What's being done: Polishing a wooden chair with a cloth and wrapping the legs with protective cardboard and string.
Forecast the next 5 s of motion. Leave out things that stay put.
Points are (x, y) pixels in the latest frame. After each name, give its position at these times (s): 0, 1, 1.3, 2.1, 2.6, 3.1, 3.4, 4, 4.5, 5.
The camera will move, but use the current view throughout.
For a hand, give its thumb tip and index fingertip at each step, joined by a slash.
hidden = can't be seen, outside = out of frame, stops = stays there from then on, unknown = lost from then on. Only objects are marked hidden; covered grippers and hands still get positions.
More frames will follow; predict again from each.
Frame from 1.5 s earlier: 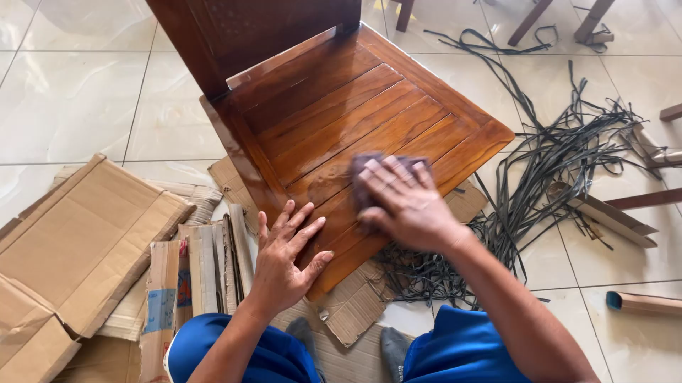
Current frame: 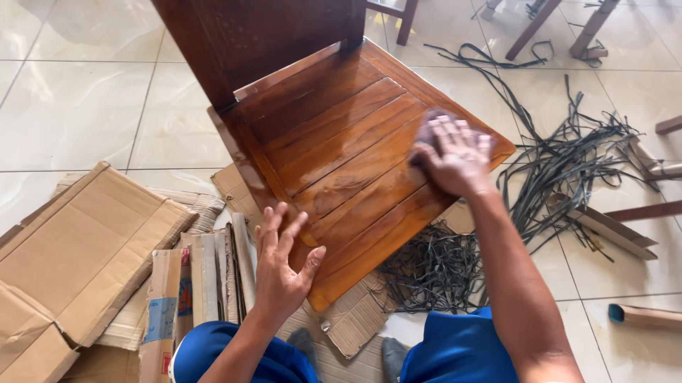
dark purple folded cloth: (439, 140) (372, 159) (314, 208) (373, 167) (330, 150) (269, 148) (272, 126) (326, 91) (370, 80) (434, 132)
left hand: (324, 252)/(306, 216) (309, 238)/(265, 202) (282, 230)/(260, 203) (317, 232)/(303, 204) (289, 214)/(249, 184) (269, 214)/(233, 190) (267, 224)/(242, 192) (321, 167)/(302, 139) stops
right hand: (420, 143)/(435, 121) (340, 182)/(355, 146) (305, 245)/(288, 201) (347, 190)/(351, 154) (308, 177)/(308, 140) (249, 176)/(241, 139) (253, 151)/(250, 116) (299, 107)/(307, 82) (345, 86)/(354, 66) (408, 138)/(427, 122)

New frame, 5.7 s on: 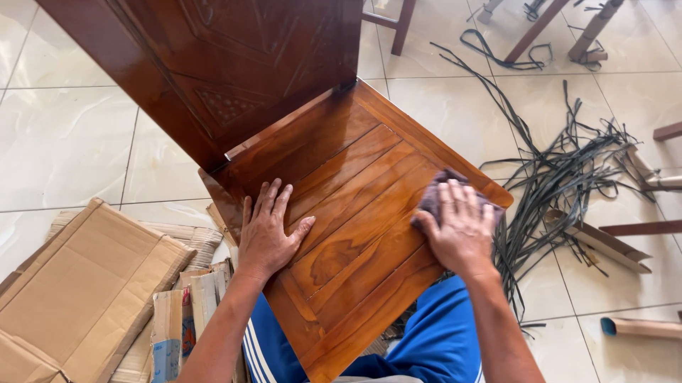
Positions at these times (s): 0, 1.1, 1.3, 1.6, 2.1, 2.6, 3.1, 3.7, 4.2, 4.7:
dark purple folded cloth: (453, 202) (471, 194) (485, 187) (430, 181) (424, 165) (381, 170) (389, 119) (304, 149) (287, 197) (300, 184)
left hand: (313, 219)/(289, 187) (311, 217)/(288, 184) (311, 218)/(288, 184) (311, 219)/(289, 185) (315, 222)/(297, 190) (316, 228)/(302, 201) (315, 225)/(304, 206) (298, 221)/(293, 210) (280, 222)/(271, 204) (279, 185)/(272, 176)
right hand: (418, 214)/(444, 185) (424, 194)/(451, 176) (449, 185)/(476, 169) (390, 194)/(413, 165) (387, 175)/(404, 146) (352, 193)/(361, 156) (359, 132)/(372, 108) (276, 175)/(275, 144) (293, 237)/(267, 201) (293, 202)/(287, 188)

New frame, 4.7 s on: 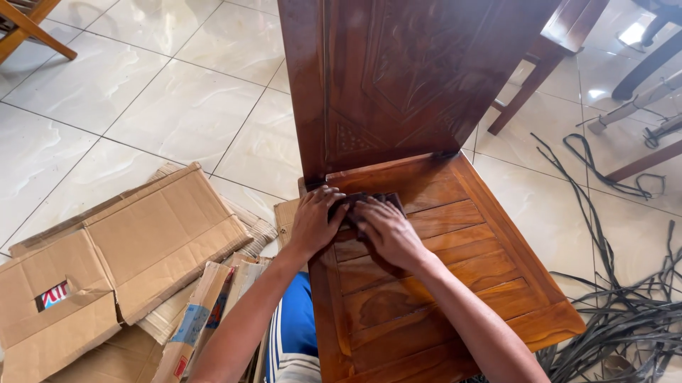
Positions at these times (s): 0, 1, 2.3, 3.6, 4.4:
dark purple folded cloth: (369, 213) (361, 122) (395, 144) (501, 61) (428, 99)
left hand: (349, 207)/(346, 197) (341, 211)/(338, 201) (343, 217)/(334, 192) stops
right hand: (357, 225)/(356, 212) (337, 149)/(329, 125) (372, 166)/(378, 141) (463, 78)/(510, 51) (384, 129)/(414, 97)

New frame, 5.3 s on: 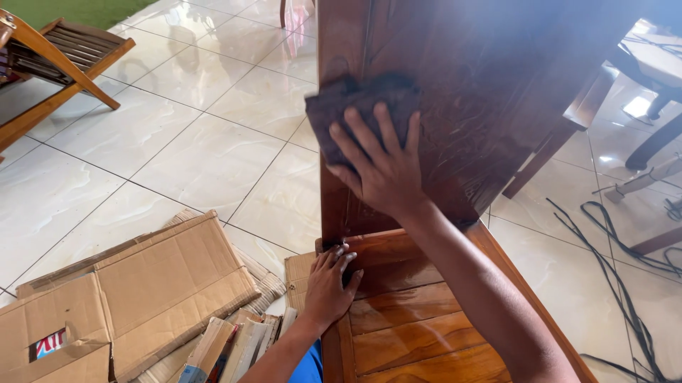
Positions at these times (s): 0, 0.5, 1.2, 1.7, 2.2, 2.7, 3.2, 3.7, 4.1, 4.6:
dark purple folded cloth: (360, 119) (352, 55) (500, 38) (568, 59) (480, 138) (437, 139) (412, 155) (505, 76) (520, 105) (493, 181)
right hand: (329, 166)/(335, 127) (300, 112)/(314, 58) (454, 52)/(501, 4) (520, 76)/(558, 50) (438, 168)/(465, 135) (394, 173)/(409, 137) (382, 192)/(387, 160) (446, 105)/(504, 63) (467, 125)/(519, 87) (465, 193)/(499, 173)

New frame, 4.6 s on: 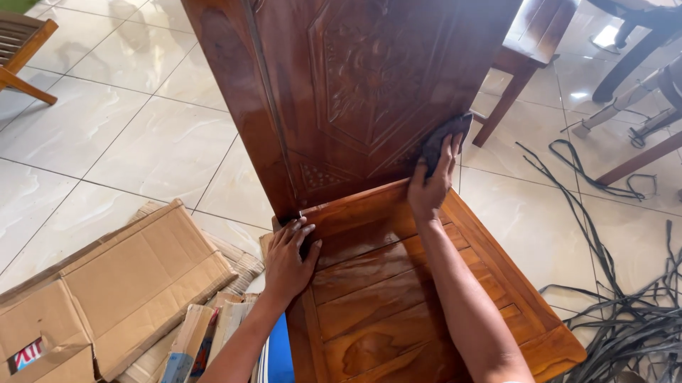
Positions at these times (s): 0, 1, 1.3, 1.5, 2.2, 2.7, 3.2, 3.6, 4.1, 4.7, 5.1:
dark purple folded cloth: (443, 144) (321, 238) (310, 270) (358, 241) (416, 253) (375, 304) (525, 268) (379, 325) (425, 247) (317, 264) (303, 242)
left hand: (321, 243)/(314, 226) (290, 267)/(277, 243) (293, 290)/(275, 263) (331, 288)/(316, 259) (347, 288)/(334, 261) (331, 289)/(327, 262) (345, 306)/(332, 274) (337, 309)/(329, 280) (338, 329)/(317, 289) (315, 324)/(286, 293) (311, 324)/(287, 293)
right hand: (419, 160)/(447, 135) (299, 278)/(302, 237) (300, 325)/(295, 284) (345, 280)/(342, 244) (389, 290)/(398, 251) (357, 362)/(356, 310) (483, 277)/(509, 256) (352, 380)/(359, 325) (400, 279)/(409, 241) (307, 311)/(307, 265) (282, 281)/(288, 239)

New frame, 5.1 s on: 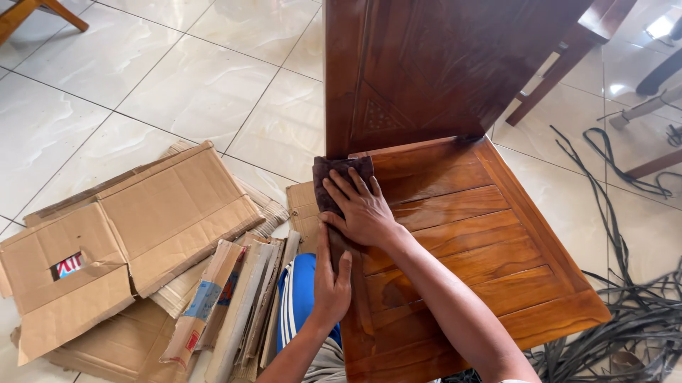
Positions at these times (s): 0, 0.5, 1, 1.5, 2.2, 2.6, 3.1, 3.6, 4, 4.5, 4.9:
dark purple folded cloth: (343, 184) (327, 178) (344, 202) (484, 163) (454, 153) (407, 166) (419, 176) (501, 163) (494, 263) (504, 252) (397, 270)
left hand: (348, 254)/(326, 227) (345, 256)/(325, 229) (347, 258)/(319, 230) (388, 258)/(371, 216) (388, 257)/(375, 219) (390, 255)/(375, 221) (387, 256)/(375, 220) (387, 254)/(376, 220) (390, 249)/(380, 219) (385, 245)/(378, 218) (370, 237)/(375, 218)
right hand: (322, 216)/(328, 180) (297, 208)/(313, 174) (335, 241)/(336, 202) (459, 182)/(475, 160) (437, 152)/(450, 135) (383, 176)/(394, 149) (393, 197)/(408, 167) (477, 168)/(496, 151) (467, 288)/(481, 248) (473, 272)/(495, 238) (368, 305)/(383, 257)

